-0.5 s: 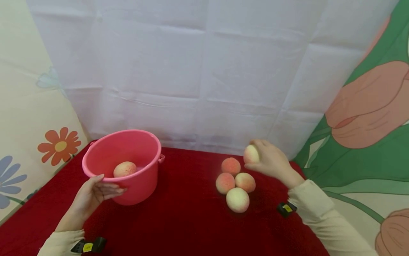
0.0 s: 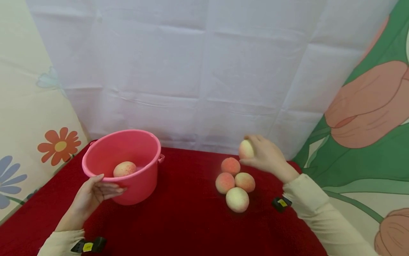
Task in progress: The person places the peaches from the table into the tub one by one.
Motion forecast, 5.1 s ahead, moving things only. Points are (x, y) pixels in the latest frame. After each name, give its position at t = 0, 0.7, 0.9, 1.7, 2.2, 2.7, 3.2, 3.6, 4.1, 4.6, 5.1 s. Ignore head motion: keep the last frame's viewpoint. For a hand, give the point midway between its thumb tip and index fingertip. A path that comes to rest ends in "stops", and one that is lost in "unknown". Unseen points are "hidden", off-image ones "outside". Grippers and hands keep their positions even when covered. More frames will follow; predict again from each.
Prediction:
pale yellow peach with pink blush: (248, 150) (242, 149) (241, 148) (233, 147) (228, 146) (224, 146) (217, 148) (211, 148) (204, 148) (196, 148) (188, 148)
right hand: (245, 151) (239, 149) (237, 148) (229, 148) (223, 148) (220, 148) (212, 148) (206, 149) (199, 149) (191, 149) (183, 149)

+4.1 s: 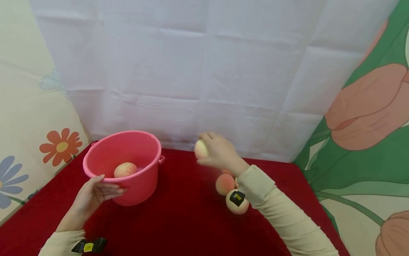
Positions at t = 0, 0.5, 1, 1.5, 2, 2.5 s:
pale yellow peach with pink blush: (204, 149) (196, 149) (188, 149) (178, 147) (168, 144) (152, 141)
right hand: (199, 150) (191, 150) (183, 150) (173, 148) (162, 144) (147, 140)

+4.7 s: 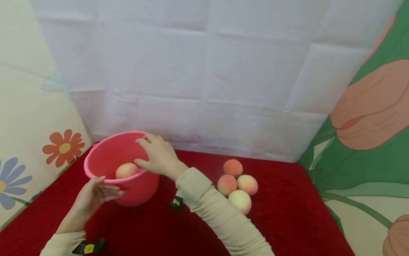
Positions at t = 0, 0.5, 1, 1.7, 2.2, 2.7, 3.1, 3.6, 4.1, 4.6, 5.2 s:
right hand: (136, 152) (143, 156) (149, 162) (164, 169) (175, 176) (187, 184) (196, 189) (205, 195) (217, 196) (225, 198) (231, 201)

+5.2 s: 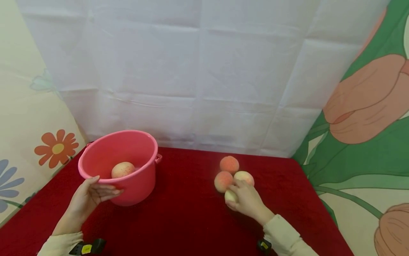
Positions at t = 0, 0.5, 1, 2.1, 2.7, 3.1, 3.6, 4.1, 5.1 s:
pale yellow-green peach: (235, 198) (235, 198) (236, 199) (236, 200) (237, 200) (236, 198) (237, 193) (238, 189) (240, 177)
right hand: (228, 198) (229, 199) (230, 203) (231, 204) (232, 204) (232, 202) (233, 196) (234, 191) (236, 181)

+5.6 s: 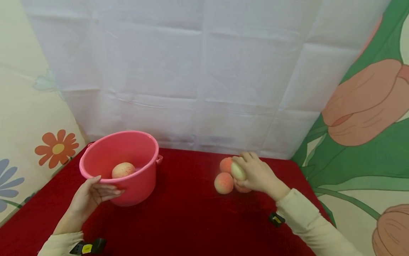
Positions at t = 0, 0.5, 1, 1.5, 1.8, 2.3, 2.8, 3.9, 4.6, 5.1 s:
pale yellow-green peach: (240, 169) (240, 165) (240, 160) (240, 155) (237, 155) (230, 153) (222, 151) (204, 147) (193, 147) (186, 147)
right hand: (236, 172) (236, 168) (237, 163) (236, 158) (234, 158) (227, 155) (219, 153) (199, 149) (188, 150) (181, 149)

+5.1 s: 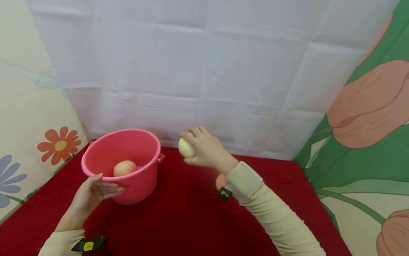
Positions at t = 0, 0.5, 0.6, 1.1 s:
pale yellow-green peach: (188, 146) (179, 143) (178, 143) (169, 139)
right hand: (183, 149) (175, 146) (173, 145) (163, 141)

